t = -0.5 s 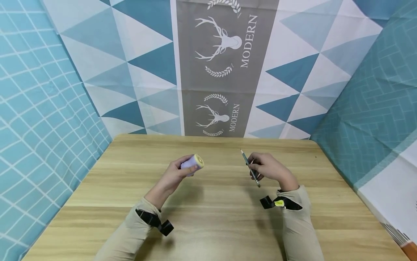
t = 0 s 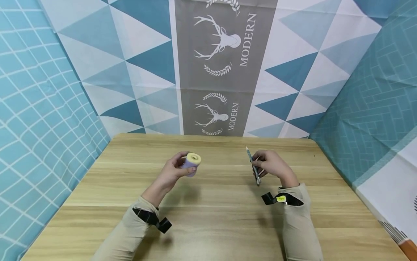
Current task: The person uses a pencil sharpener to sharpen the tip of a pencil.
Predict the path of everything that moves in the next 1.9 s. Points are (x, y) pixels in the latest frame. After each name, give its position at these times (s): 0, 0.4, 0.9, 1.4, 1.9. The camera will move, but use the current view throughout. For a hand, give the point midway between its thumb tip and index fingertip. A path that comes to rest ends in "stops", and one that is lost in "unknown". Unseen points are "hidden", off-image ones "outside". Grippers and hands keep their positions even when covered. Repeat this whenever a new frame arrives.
purple and yellow pencil sharpener: (191, 164) (183, 159) (168, 152) (165, 156) (161, 165)
teal pencil: (253, 164) (260, 161) (266, 163) (268, 171) (269, 174)
left hand: (189, 162) (179, 157) (163, 151) (160, 155) (158, 164)
right hand: (249, 163) (257, 159) (263, 162) (266, 170) (265, 173)

